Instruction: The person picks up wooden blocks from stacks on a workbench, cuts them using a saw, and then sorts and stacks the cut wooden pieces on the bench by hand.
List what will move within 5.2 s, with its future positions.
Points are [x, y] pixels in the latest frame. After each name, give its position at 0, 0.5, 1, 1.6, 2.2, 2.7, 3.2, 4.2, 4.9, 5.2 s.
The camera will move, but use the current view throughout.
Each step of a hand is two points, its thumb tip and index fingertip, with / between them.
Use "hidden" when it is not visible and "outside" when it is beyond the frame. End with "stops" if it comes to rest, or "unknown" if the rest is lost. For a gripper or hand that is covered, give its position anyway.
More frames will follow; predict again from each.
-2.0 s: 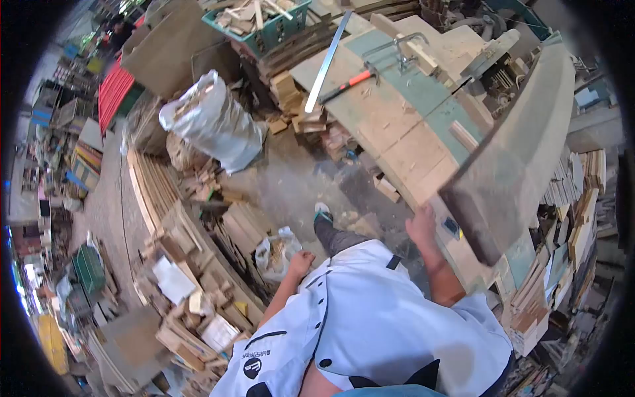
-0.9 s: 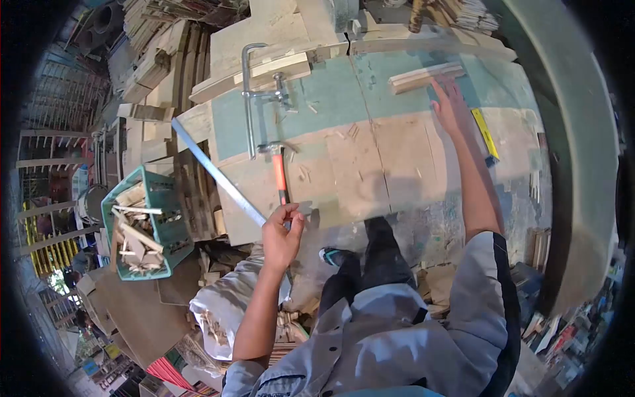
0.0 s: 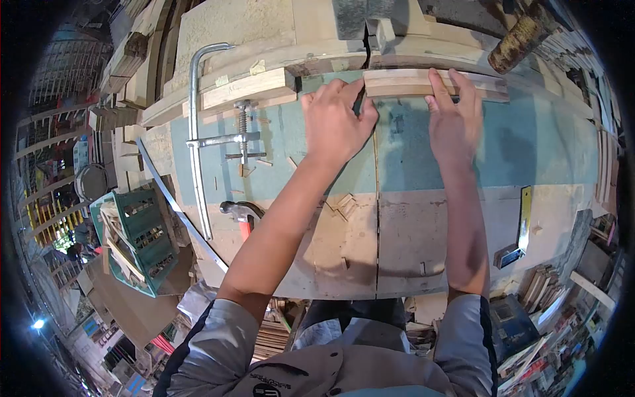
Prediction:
stack of wooden strips: [435, 85] [433, 80] [419, 76] [418, 84] hidden hidden hidden [436, 80] [443, 79] [441, 79]
sliding saw head with guard and handle: [369, 18] [369, 18] [369, 18] outside [381, 17] outside outside outside stops
left hand: [367, 103]/[363, 85] [371, 94]/[363, 79] [539, 66]/[510, 36] [533, 133]/[520, 98] [525, 222]/[520, 196] [519, 218]/[517, 190] [487, 109]/[472, 86] [366, 138]/[341, 113] [371, 108]/[357, 87] [374, 96]/[363, 74]
right hand: [432, 98]/[430, 71] [433, 92]/[433, 67] [427, 93]/[434, 69] [423, 93]/[423, 68] [413, 102]/[409, 77] [418, 102]/[414, 75] unknown

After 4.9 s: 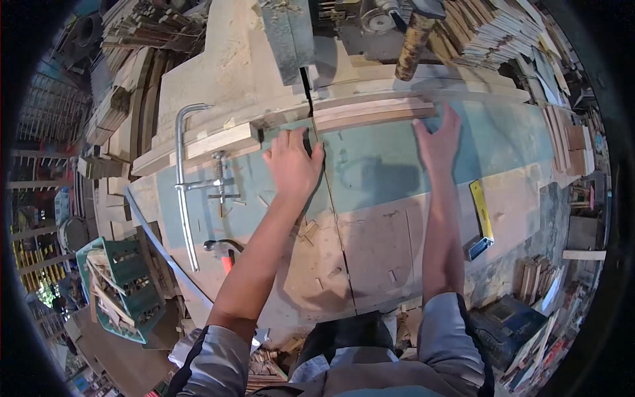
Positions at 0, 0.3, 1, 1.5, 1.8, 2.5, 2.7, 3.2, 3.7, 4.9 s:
stack of wooden strips: [375, 111] [373, 112] [327, 118] [317, 116] [319, 117] stops
sliding saw head with guard and handle: [289, 38] [289, 38] [289, 38] [289, 38] [289, 38] [289, 38] [289, 38] [289, 38] [289, 38] [299, 26]
left hand: [318, 146]/[306, 131] [320, 136]/[310, 120] [267, 146]/[268, 144] [307, 160]/[296, 132] [307, 160]/[296, 133] [307, 160]/[299, 133] [305, 159]/[291, 133] [295, 146]/[285, 129] [288, 134]/[283, 132] [281, 136]/[279, 133]
right hand: [420, 118]/[440, 101] [423, 118]/[436, 101] [377, 107]/[383, 116] [372, 108]/[376, 113] [387, 114]/[386, 108] [388, 124]/[388, 115] [384, 122]/[383, 116] [381, 111]/[384, 116] [371, 118]/[382, 105] [478, 74]/[427, 71]

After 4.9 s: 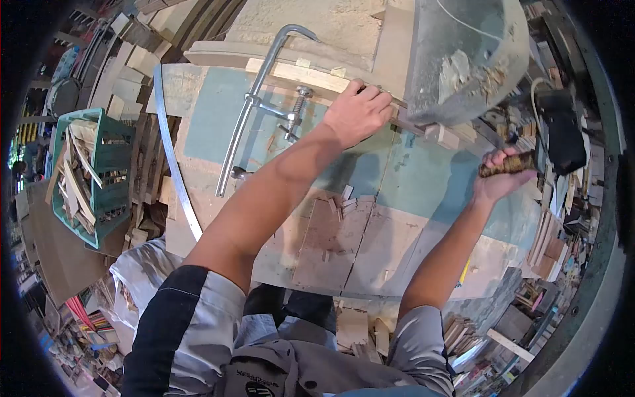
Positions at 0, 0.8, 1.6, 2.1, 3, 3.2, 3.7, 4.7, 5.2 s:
stack of wooden strips: [427, 130] hidden [448, 138] [448, 138] [448, 138] [444, 136] [401, 119] [406, 115] [410, 119]
short cut wooden block: hidden hidden [382, 109] [373, 121] [472, 226] stops
sliding saw head with guard and handle: [468, 60] [466, 115] [464, 68] [459, 79] stops
left hand: [380, 116]/[379, 112] [381, 115]/[378, 113] [378, 129]/[382, 118] [361, 172]/[365, 150] [407, 138]/[396, 135] [413, 128]/[401, 128] [370, 113]/[366, 119] [386, 122]/[389, 112] [381, 119]/[385, 112]
right hand: [536, 177]/[508, 150] [510, 267]/[491, 227] [532, 171]/[512, 146] [383, 144]/[389, 117] [460, 165]/[464, 161] [455, 144]/[453, 142] [419, 132]/[421, 129] [407, 141]/[415, 124] [403, 142]/[409, 130]

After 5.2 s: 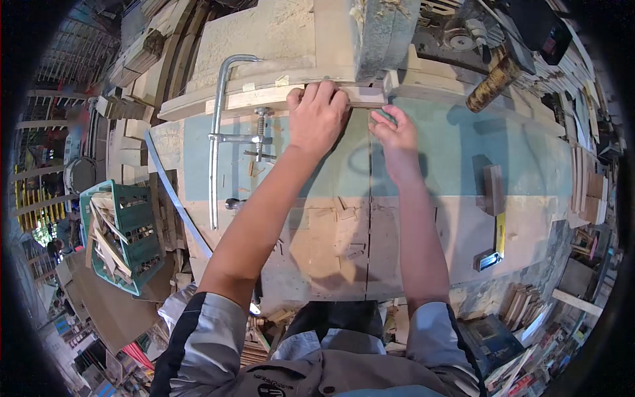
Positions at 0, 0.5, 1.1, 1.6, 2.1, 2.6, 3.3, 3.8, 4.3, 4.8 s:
stack of wooden strips: [354, 97] [346, 99] [331, 101] [336, 101] [336, 99] [337, 97] [349, 95] [345, 100] [430, 159] [484, 189]
sliding saw head with guard and handle: [384, 38] [387, 31] [400, 24] [409, 52] [420, 65] [395, 19] [371, 23] stops
small wooden offcuts: hidden hidden hidden hidden hidden hidden [380, 106] [346, 188] [357, 199] [346, 198]
left hand: [343, 108]/[342, 100] [340, 104]/[337, 104] [336, 105]/[335, 104] [336, 105]/[336, 103] [337, 106]/[337, 104] [338, 106]/[337, 104] [341, 113]/[344, 100] [341, 123]/[345, 106] [361, 214]/[363, 196] [355, 212]/[353, 198]
right hand: [378, 122]/[383, 107] [523, 76]/[493, 57] [544, 131]/[503, 106] [546, 195]/[509, 161] [542, 224]/[510, 183] [535, 98]/[496, 79] [375, 108]/[383, 105] [357, 106]/[371, 95] [425, 181]/[441, 174] [482, 205]/[512, 186]

